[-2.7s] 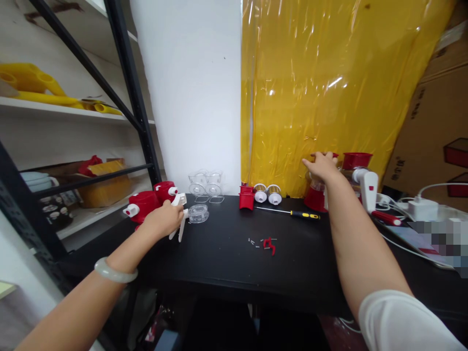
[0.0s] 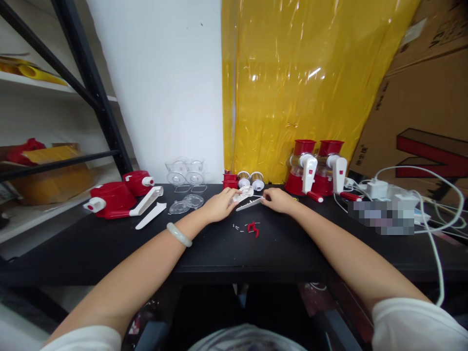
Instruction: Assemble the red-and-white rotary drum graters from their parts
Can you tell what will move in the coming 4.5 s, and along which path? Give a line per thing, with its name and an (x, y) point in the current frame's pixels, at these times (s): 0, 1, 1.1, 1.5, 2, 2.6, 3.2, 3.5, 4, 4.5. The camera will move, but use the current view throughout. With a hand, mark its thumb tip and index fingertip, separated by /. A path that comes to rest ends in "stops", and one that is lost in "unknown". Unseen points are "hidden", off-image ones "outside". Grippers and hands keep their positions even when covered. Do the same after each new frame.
white crank handle with red grip: (242, 195) (238, 183) (237, 182) (232, 175) (239, 189) (244, 197) (245, 202) stops
small red plastic latch: (257, 233) (256, 233) (253, 232) (255, 195) (255, 193) (254, 194) hidden hidden hidden hidden
left hand: (239, 203)/(242, 194) (236, 195)/(236, 179) (236, 194)/(235, 178) (230, 184)/(229, 172) (238, 186)/(243, 184) (246, 193)/(250, 198) (247, 197)/(253, 201) stops
right hand: (261, 200)/(265, 202) (256, 230)/(250, 228) (255, 229)/(251, 227) (253, 199)/(253, 199) (257, 192)/(256, 193) (257, 193)/(256, 196) (256, 195)/(253, 197) (253, 199)/(249, 197) (254, 200)/(248, 196) (255, 200)/(248, 193)

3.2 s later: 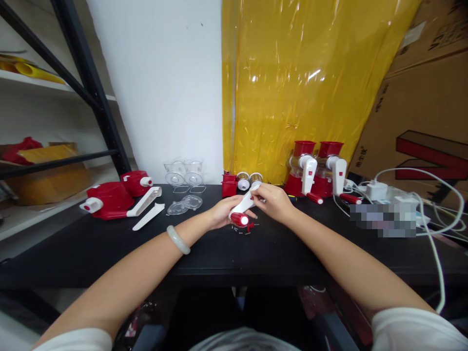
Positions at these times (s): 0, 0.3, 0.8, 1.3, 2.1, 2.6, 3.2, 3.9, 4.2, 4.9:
right hand: (255, 196)/(252, 199) (252, 200)/(248, 198) (253, 202)/(247, 197) (254, 202)/(247, 194) (253, 201)/(247, 194) (253, 202)/(248, 193) (251, 202)/(249, 189) (253, 198)/(249, 190) (252, 199)/(251, 190) (251, 201)/(251, 186)

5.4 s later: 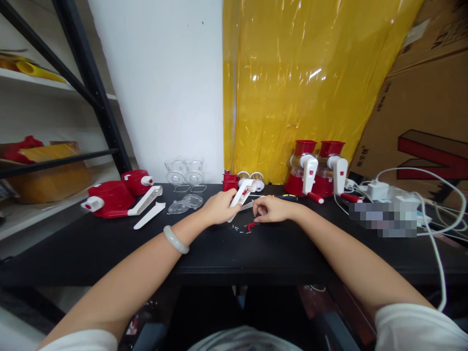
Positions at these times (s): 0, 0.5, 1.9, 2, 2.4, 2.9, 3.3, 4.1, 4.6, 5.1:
white crank handle with red grip: (242, 194) (244, 200) (243, 197) (243, 197) (242, 198) (242, 198) (241, 196) (239, 206) (238, 209) (237, 209)
thin metal pin: (257, 223) (256, 221) (249, 200) (249, 200) hidden hidden hidden hidden hidden hidden
left hand: (240, 205)/(237, 202) (241, 212)/(239, 207) (242, 208)/(239, 205) (242, 208)/(239, 205) (242, 209)/(239, 206) (242, 209)/(241, 206) (241, 206)/(242, 203) (245, 206)/(244, 206) (246, 207)/(245, 207) (246, 204)/(248, 208)
right hand: (256, 222)/(256, 216) (261, 222)/(258, 221) (249, 203)/(252, 203) (249, 203)/(251, 203) (252, 204)/(252, 206) (251, 206)/(252, 207) (255, 194)/(255, 186) (250, 199)/(248, 193) stops

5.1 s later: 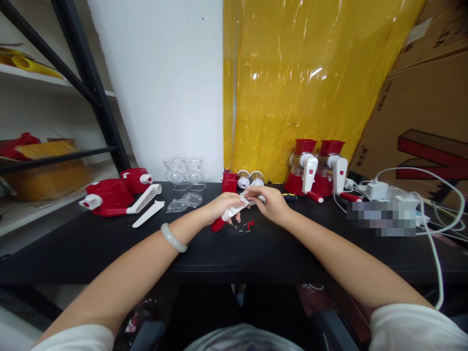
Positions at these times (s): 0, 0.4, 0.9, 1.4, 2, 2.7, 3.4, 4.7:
white crank handle with red grip: (236, 208) (237, 208) (239, 208) (240, 208) (242, 207) (244, 206) (244, 203) (237, 188)
left hand: (245, 203)/(248, 207) (247, 204)/(246, 207) (249, 207)/(246, 207) (250, 207)/(245, 206) (251, 210)/(247, 206) (250, 212)/(249, 207) (249, 210)/(246, 207) (240, 194)/(236, 190)
right hand: (250, 198)/(245, 193) (249, 200)/(246, 192) (248, 200)/(246, 197) (248, 200)/(246, 199) (250, 197)/(248, 188) (252, 198)/(254, 178) (251, 198)/(253, 180) (266, 184)/(263, 182)

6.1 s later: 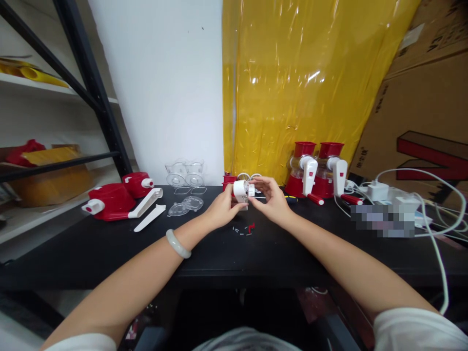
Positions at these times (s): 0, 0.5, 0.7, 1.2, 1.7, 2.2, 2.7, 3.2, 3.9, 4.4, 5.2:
left hand: (247, 204)/(242, 188) (248, 205)/(243, 189) (248, 206)/(243, 189) (248, 205)/(243, 190) (248, 206)/(243, 191) (249, 208)/(245, 193) (249, 209)/(245, 191) (249, 211)/(246, 191) (245, 214)/(244, 193) (239, 212)/(241, 197) (241, 201)/(243, 194)
right hand: (249, 199)/(253, 181) (248, 202)/(254, 182) (249, 202)/(254, 182) (249, 204)/(252, 184) (249, 204)/(251, 186) (248, 206)/(252, 188) (249, 206)/(252, 188) (248, 206)/(253, 187) (247, 205)/(252, 187) (248, 209)/(251, 176) (259, 191)/(260, 178)

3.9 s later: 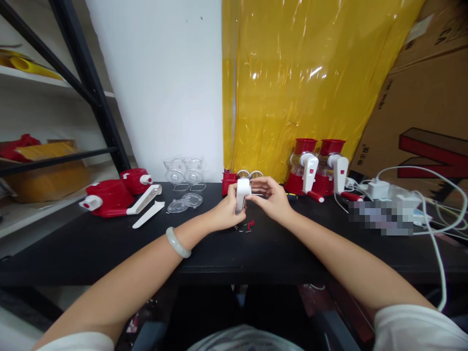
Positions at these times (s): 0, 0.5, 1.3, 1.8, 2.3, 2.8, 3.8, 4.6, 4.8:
white crank handle with red grip: (241, 194) (241, 191) (248, 184) (247, 186) (246, 188) (247, 186) (247, 202) stops
flat white crank cover: (246, 194) (244, 194) (245, 188) (245, 190) (245, 191) (246, 189) (247, 204) stops
left hand: (245, 211)/(244, 189) (239, 208)/(240, 194) (241, 197)/(242, 191) (241, 196)/(237, 194) (241, 197)/(237, 196) (241, 195)/(237, 196) (249, 208)/(240, 206) (246, 205)/(242, 203) (245, 207)/(241, 204)
right hand: (247, 201)/(252, 183) (247, 205)/(251, 173) (259, 188)/(260, 175) (256, 190)/(259, 180) (254, 193)/(255, 181) (254, 191)/(256, 182) (247, 207)/(251, 205) (249, 205)/(249, 199) (248, 208)/(246, 200)

